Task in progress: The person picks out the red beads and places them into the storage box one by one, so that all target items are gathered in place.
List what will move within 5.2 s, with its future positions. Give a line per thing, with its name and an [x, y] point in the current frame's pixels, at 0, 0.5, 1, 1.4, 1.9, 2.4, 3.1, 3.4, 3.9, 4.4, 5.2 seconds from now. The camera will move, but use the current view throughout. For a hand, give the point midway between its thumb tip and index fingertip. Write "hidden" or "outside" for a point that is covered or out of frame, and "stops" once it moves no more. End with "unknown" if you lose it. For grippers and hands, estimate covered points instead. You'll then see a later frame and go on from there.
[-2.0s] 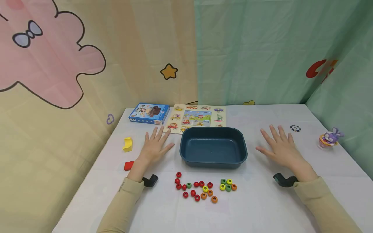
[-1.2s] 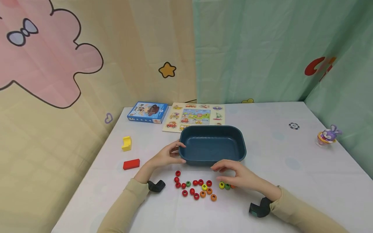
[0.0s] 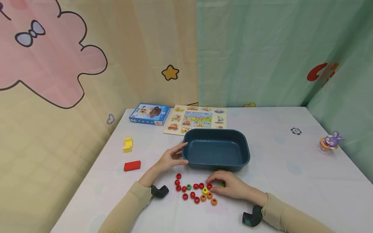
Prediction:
red bead: [209, 186] [209, 184] [209, 148] [200, 136] [196, 143] stops
right hand: [207, 188] [208, 187] [208, 150] [198, 135] [193, 143] [193, 144] [196, 133] [201, 170] [198, 185] stops

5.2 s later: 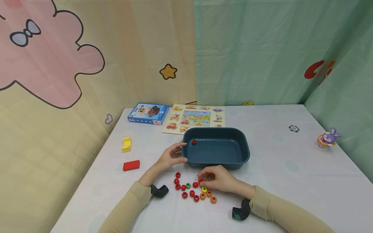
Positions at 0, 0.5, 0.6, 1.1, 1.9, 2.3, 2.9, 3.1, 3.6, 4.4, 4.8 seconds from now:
red bead: [200, 181] [200, 143] [199, 133] [198, 138] [197, 142] stops
red bead: [195, 184] [195, 184] [195, 184] [195, 184] [195, 184] [195, 184] [195, 184] [195, 184] [196, 183] [206, 141] [202, 137]
right hand: [198, 183] [200, 144] [199, 132] [196, 140] [195, 139] [198, 136] [191, 183] [191, 184] [193, 185] [201, 144] [200, 138]

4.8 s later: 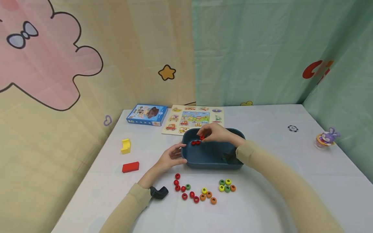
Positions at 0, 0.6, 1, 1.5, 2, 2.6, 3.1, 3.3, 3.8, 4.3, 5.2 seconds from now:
red bead: [196, 199] [196, 199] [196, 199] [196, 199] [196, 199] [196, 199] [196, 199] [196, 198] [196, 195] [205, 162] [208, 140]
right hand: [199, 139] [201, 143] [200, 143] [200, 143] [200, 135] [200, 184] [190, 201] [191, 202] [192, 199] [203, 165] [205, 143]

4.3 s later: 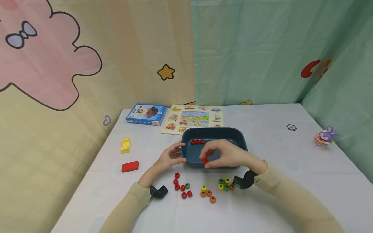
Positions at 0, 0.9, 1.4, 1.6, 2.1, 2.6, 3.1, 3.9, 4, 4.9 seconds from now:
red bead: [205, 161] [208, 140] stops
red bead: [189, 194] [189, 194] [189, 194] [189, 194] [189, 194] [189, 194] [189, 195] [196, 166] [199, 154] [211, 141]
right hand: [202, 164] [205, 142] [205, 142] [204, 141] [201, 137] [188, 180] [184, 199] [194, 168] [197, 156] [210, 141]

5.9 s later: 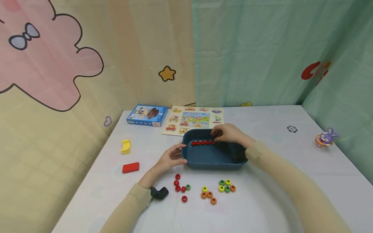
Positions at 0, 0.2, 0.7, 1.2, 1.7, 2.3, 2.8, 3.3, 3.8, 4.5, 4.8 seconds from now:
red bead: [185, 199] [185, 199] [185, 199] [185, 199] [183, 199] [184, 196] [195, 144] [193, 143] [193, 147] stops
right hand: [212, 138] [212, 128] [186, 174] [179, 202] [181, 202] [182, 199] [193, 146] [191, 144] [191, 148] [190, 143] [186, 156]

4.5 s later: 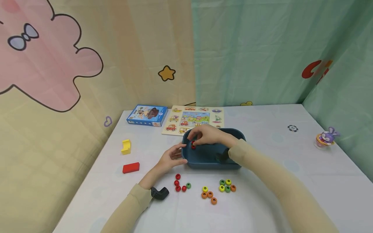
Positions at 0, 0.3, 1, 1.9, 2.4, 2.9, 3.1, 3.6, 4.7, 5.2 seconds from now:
red bead: [178, 177] [178, 177] [178, 177] [178, 178] [183, 175] [197, 137] [197, 140] [197, 145] hidden [198, 146]
right hand: [190, 143] [186, 156] [176, 181] [176, 180] [180, 178] [196, 139] [196, 141] [195, 146] [186, 162] [176, 192]

